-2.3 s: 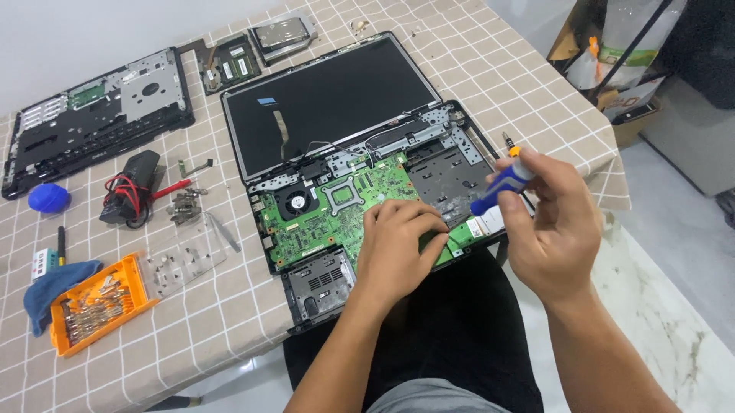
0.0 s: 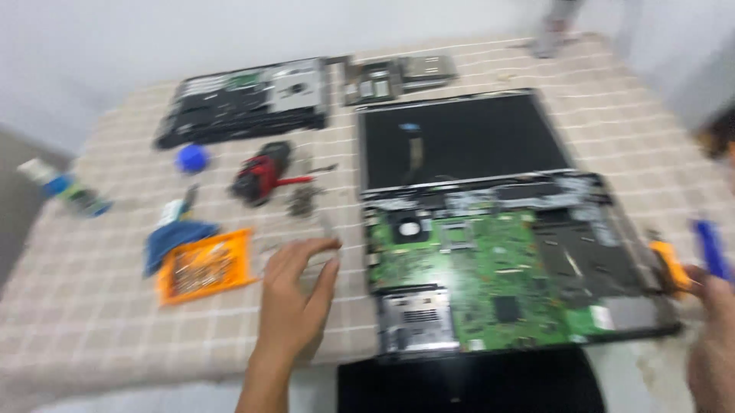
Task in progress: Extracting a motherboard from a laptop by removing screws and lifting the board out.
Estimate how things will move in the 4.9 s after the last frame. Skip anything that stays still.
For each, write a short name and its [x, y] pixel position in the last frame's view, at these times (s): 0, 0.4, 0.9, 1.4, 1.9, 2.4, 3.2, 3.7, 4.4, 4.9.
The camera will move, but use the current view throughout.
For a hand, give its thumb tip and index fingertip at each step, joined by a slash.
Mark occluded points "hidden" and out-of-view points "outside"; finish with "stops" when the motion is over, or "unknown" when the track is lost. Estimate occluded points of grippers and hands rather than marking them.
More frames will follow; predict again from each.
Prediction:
blue-handled screwdriver: [712, 250] [720, 241] [671, 246] stops
small green circuit board with metal card slot: [609, 317] [609, 317] [609, 317] [600, 319] [597, 321] [598, 323] [641, 324] [580, 286] [442, 228] [368, 149]
left hand: [334, 261]/[338, 246] [474, 310]/[475, 281] [577, 344]/[586, 299] [579, 344]/[574, 305] [586, 353]/[581, 306] [582, 358]/[579, 308] [471, 297]/[442, 243] [501, 319]/[483, 267] [426, 215]/[424, 208] [349, 140]/[350, 140]
right hand: [714, 283]/[685, 272] outside [692, 293]/[694, 264] [612, 338]/[600, 298] [608, 334]/[591, 301] [607, 347]/[594, 294] [631, 346]/[641, 304] [602, 303]/[565, 275] [480, 275]/[474, 253] unknown

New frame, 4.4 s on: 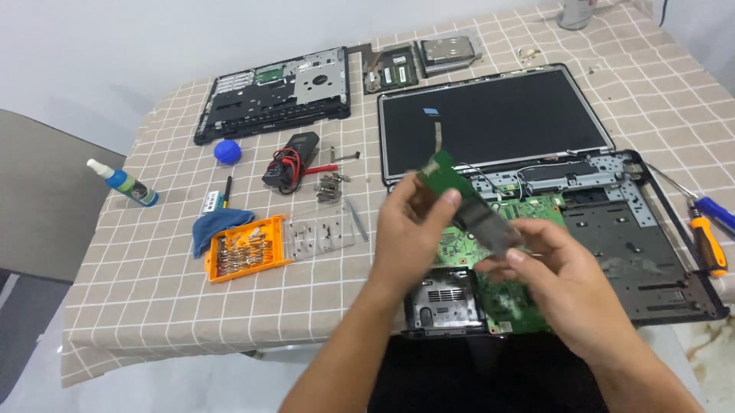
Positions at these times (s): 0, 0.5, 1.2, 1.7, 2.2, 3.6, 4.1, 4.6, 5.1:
small green circuit board with metal card slot: [471, 206] [396, 133] [403, 150] [399, 149] [437, 158] [452, 165] [445, 154] [434, 145] [442, 151]
left hand: [455, 194]/[452, 186] [377, 125]/[378, 125] [387, 143]/[384, 143] [383, 143]/[380, 145] [425, 162]/[405, 154] [441, 166]/[433, 162] [400, 155]/[417, 163] [408, 153]/[404, 140] [421, 157]/[416, 150]

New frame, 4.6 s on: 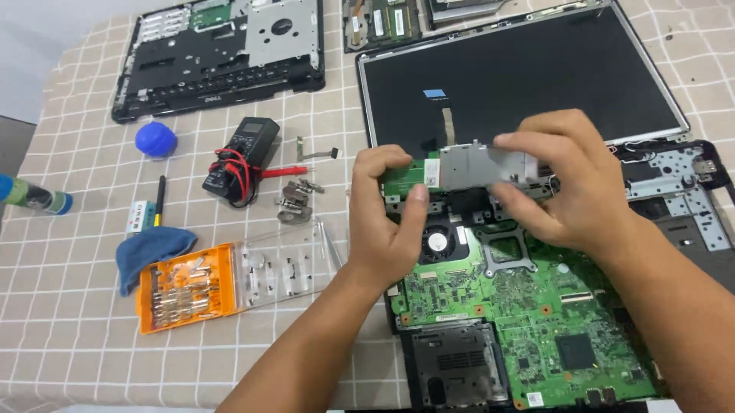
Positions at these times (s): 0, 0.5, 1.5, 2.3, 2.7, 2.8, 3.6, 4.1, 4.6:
small green circuit board with metal card slot: [457, 170] [468, 177] [453, 180] [470, 167] [469, 182] [469, 182] [465, 177] [454, 199] [462, 192]
left hand: [416, 184]/[410, 160] [436, 186]/[427, 173] [416, 179]/[408, 162] [458, 204]/[434, 160] [429, 188]/[435, 193] [426, 187]/[432, 202] [430, 189]/[428, 191] [431, 196]/[429, 201] [466, 214]/[449, 220]
right hand: [496, 182]/[502, 141] [502, 176]/[503, 143] [481, 204]/[483, 153] [499, 182]/[504, 127] [506, 188]/[506, 151] [504, 184]/[510, 153] [482, 209]/[502, 148] [490, 220]/[477, 184] [482, 220]/[487, 206]

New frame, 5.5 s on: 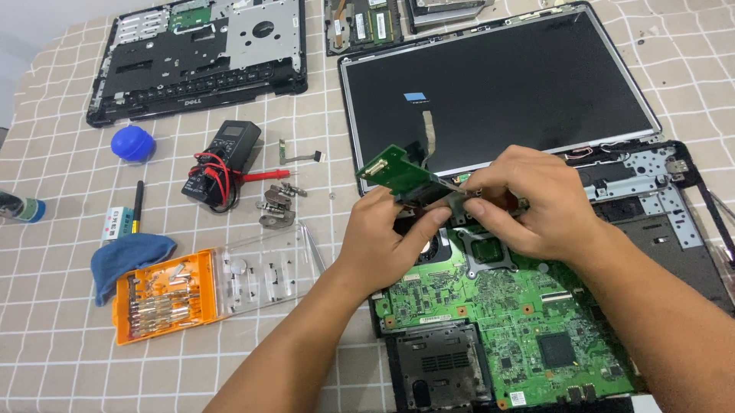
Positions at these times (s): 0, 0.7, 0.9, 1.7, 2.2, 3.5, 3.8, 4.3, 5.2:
small green circuit board with metal card slot: [425, 188] [429, 186] [423, 205] [436, 203] [414, 183] [378, 178] [343, 173] [304, 136] [380, 70]
left hand: [441, 215]/[446, 205] [448, 211]/[444, 197] [446, 208]/[446, 193] [446, 213]/[431, 173] [416, 203]/[388, 147] [365, 181]/[364, 149] [329, 171]/[329, 136] [316, 171]/[302, 122] [334, 159]/[327, 120]
right hand: [468, 201]/[465, 195] [470, 193]/[460, 189] [466, 193]/[459, 188] [476, 185]/[481, 186] [484, 165]/[481, 167] [428, 220]/[416, 159] [399, 232]/[360, 151] [337, 194]/[331, 113] [384, 79]/[382, 41]

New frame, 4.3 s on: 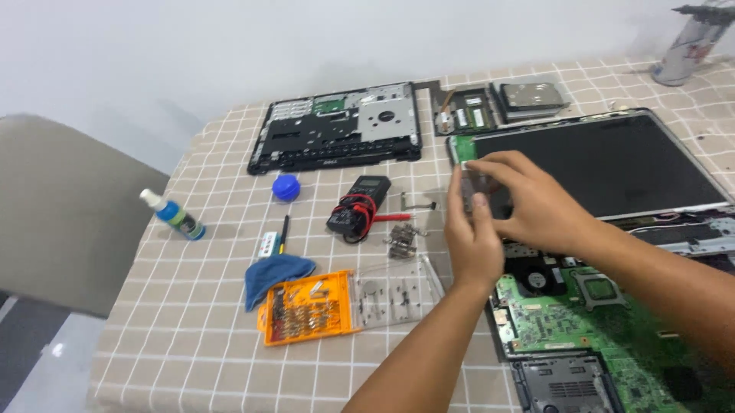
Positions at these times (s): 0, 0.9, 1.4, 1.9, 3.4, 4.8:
small green circuit board with metal card slot: [470, 174] [518, 138] [509, 83] [406, 109] [410, 120] [410, 120]
left hand: [477, 198]/[457, 168] [488, 192]/[471, 169] [492, 195]/[472, 171] [487, 199]/[464, 176] [463, 189]/[462, 182] [517, 256]/[515, 233]
right hand: [472, 224]/[472, 165] [519, 144]/[510, 121] [525, 106]/[510, 83] [415, 120]/[422, 116] [648, 254]/[643, 216] [553, 267]/[538, 234]

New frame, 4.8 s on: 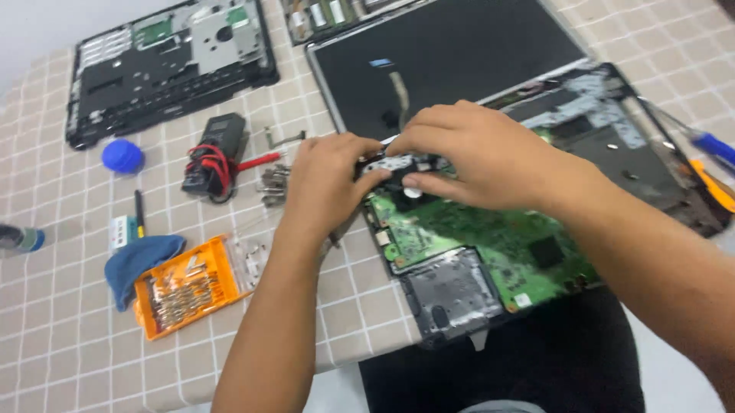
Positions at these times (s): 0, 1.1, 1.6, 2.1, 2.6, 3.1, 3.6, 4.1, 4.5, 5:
green laptop motherboard: [488, 224] [488, 224] [488, 224] [488, 224] [488, 224] [488, 224] [467, 218] [476, 218] [496, 215] [493, 215]
left hand: [390, 177]/[384, 152] [378, 173]/[374, 159] [365, 182]/[374, 151] [351, 176]/[360, 123] [343, 164]/[350, 117] [342, 159]/[352, 121] [363, 179]/[361, 170] [393, 207]/[384, 205] [396, 210]/[377, 215] [401, 214]/[378, 216]
right hand: [414, 184]/[394, 151] [389, 177]/[385, 153] [388, 170]/[385, 153] [383, 175]/[381, 157] [376, 176]/[372, 162] [385, 218]/[384, 195] [379, 205]/[386, 192] [393, 193]/[394, 179] [538, 207]/[560, 125] [487, 259]/[527, 161]

